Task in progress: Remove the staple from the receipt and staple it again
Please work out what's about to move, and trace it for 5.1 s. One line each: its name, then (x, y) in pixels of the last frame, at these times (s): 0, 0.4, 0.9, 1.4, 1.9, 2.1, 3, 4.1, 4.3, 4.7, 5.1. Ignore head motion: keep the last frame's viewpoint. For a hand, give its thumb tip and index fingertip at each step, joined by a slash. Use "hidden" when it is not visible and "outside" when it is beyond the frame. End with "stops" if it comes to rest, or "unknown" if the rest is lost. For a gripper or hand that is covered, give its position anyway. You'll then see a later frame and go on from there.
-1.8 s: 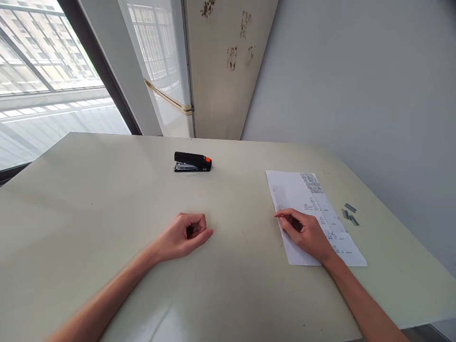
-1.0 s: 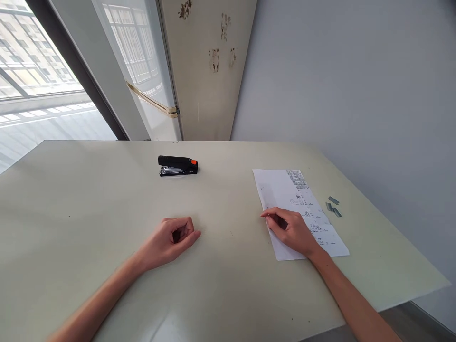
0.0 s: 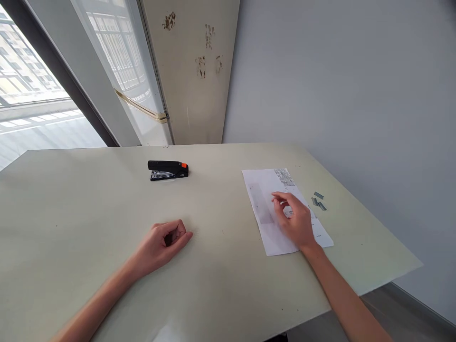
white printed paper with receipt: (284, 209) (284, 209) (277, 208) (218, 270) (161, 289) (157, 284) (168, 268) stops
left hand: (190, 234)/(174, 245) (190, 236)/(174, 247) (191, 238)/(176, 249) (199, 254)/(202, 242) (158, 264)/(177, 246) (162, 262)/(176, 237) (166, 252)/(175, 227) (161, 240)/(164, 226) (162, 236)/(164, 224) (160, 236)/(159, 223) (151, 194)/(149, 185)
right hand: (277, 203)/(273, 197) (313, 202)/(322, 190) (299, 198)/(294, 187) (252, 239)/(242, 217) (234, 207)/(226, 195) (214, 191)/(210, 183) (202, 167)/(198, 169) (251, 191)/(246, 194) stops

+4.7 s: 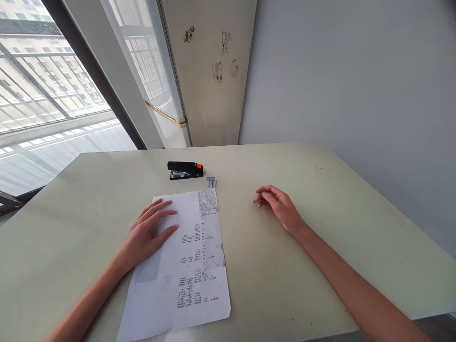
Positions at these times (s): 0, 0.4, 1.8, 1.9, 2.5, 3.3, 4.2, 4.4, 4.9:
black stapler with orange button: (185, 170) (185, 170) (265, 220) (263, 220) (258, 221) (255, 219) (261, 215) stops
left hand: (175, 227)/(175, 216) (169, 189)/(168, 181) (260, 227)/(257, 210) (253, 230)/(251, 211) (243, 230)/(240, 224) (235, 225)/(231, 227) (208, 177)/(211, 172) (211, 177)/(212, 175) (206, 178)/(205, 178)
right hand: (262, 191)/(257, 194) (262, 191)/(257, 194) (267, 187)/(264, 189) (266, 187)/(263, 191) (266, 189)/(261, 198) (253, 225)/(253, 216) (262, 202)/(259, 209) stops

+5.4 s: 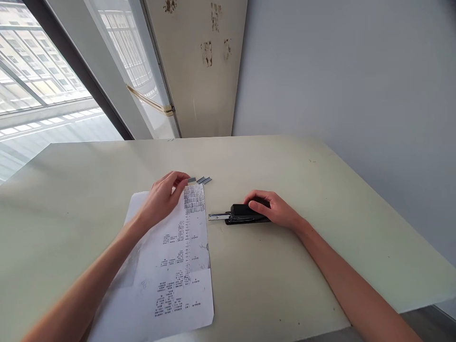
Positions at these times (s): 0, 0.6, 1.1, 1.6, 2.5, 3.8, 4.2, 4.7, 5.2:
single staple strip: (192, 180) (211, 200) (215, 215) (215, 216) (218, 218) (221, 218) (222, 217) (217, 220) hidden
left hand: (189, 180)/(189, 181) (208, 204)/(211, 200) (212, 217)/(215, 215) (212, 219)/(214, 216) (214, 222)/(215, 218) (218, 219)/(217, 216) (217, 219)/(220, 220) (211, 224)/(212, 222) (234, 227)/(227, 226)
right hand: (247, 202)/(247, 209) (247, 204)/(246, 209) (246, 204)/(245, 210) (246, 204)/(245, 210) (246, 204)/(246, 210) (246, 205)/(246, 210) (246, 205)/(246, 210) (248, 200)/(247, 209) (257, 187)/(250, 204)

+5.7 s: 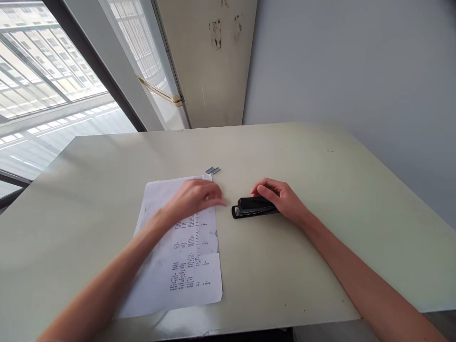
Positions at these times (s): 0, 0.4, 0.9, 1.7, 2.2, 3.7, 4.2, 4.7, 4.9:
black stapler with orange button: (254, 206) (254, 207) (256, 209) (245, 208) (245, 209) (245, 211) (260, 209) (247, 216) (258, 217)
white printed paper with receipt: (177, 240) (177, 250) (212, 255) (218, 261) (218, 261) (218, 261) (218, 261) (210, 274) (194, 282)
left hand: (225, 199)/(216, 199) (187, 180)/(179, 188) (207, 182)/(200, 189) (236, 260)/(243, 226) unknown
right hand: (258, 186)/(256, 196) (247, 216)/(250, 207) (251, 206)/(252, 200) (234, 188)/(235, 195) (234, 189)/(234, 194) (238, 194)/(236, 192) (232, 198)/(229, 186) (247, 216)/(240, 197) (261, 227)/(256, 204)

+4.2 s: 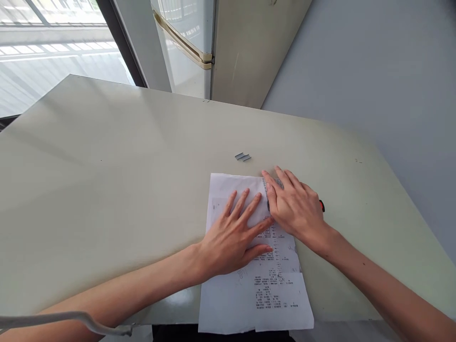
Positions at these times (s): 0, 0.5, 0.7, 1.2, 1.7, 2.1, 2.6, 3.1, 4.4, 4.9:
black stapler with orange button: (298, 203) (288, 208) (295, 210) (297, 200) (293, 197) (305, 201) (305, 201) (305, 201) (272, 197) (269, 195)
white printed paper with receipt: (251, 247) (242, 259) (229, 266) (230, 254) (217, 248) (212, 254) (328, 285) (356, 231) (365, 212) (365, 212)
left hand: (271, 249)/(275, 218) (260, 259)/(269, 226) (245, 259)/(256, 225) (212, 196)/(206, 174) (205, 189)/(188, 188) (196, 175)/(177, 176) (272, 188)/(259, 174) (245, 181)/(241, 181) (233, 174)/(230, 179) (216, 160)/(215, 168)
right hand: (268, 186)/(260, 173) (291, 209)/(279, 187) (297, 221)/(293, 197) (303, 206)/(298, 189) (302, 205)/(299, 186) (317, 218)/(311, 193) (362, 228)/(334, 217) (354, 200)/(360, 190) (289, 164)/(273, 174) (286, 169)/(275, 173)

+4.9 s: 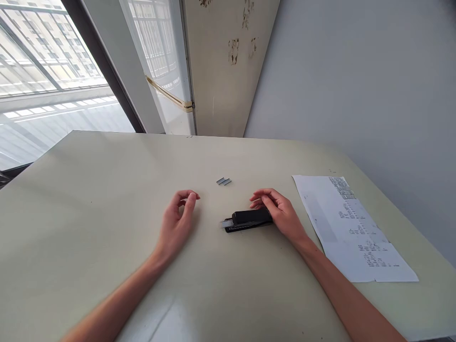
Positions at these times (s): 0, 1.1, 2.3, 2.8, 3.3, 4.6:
black stapler with orange button: (249, 220) (243, 238) (245, 215) (245, 216) (247, 215) (245, 223)
left hand: (195, 194)/(197, 201) (194, 198)/(201, 202) (213, 224)/(211, 199) (217, 230)/(221, 206) (212, 225)/(214, 204) (217, 223)/(218, 222)
right hand: (261, 194)/(255, 197) (236, 227)/(230, 222) (241, 219)/(243, 205) (240, 217)/(242, 205) (241, 219)/(243, 205) (241, 227)/(241, 214)

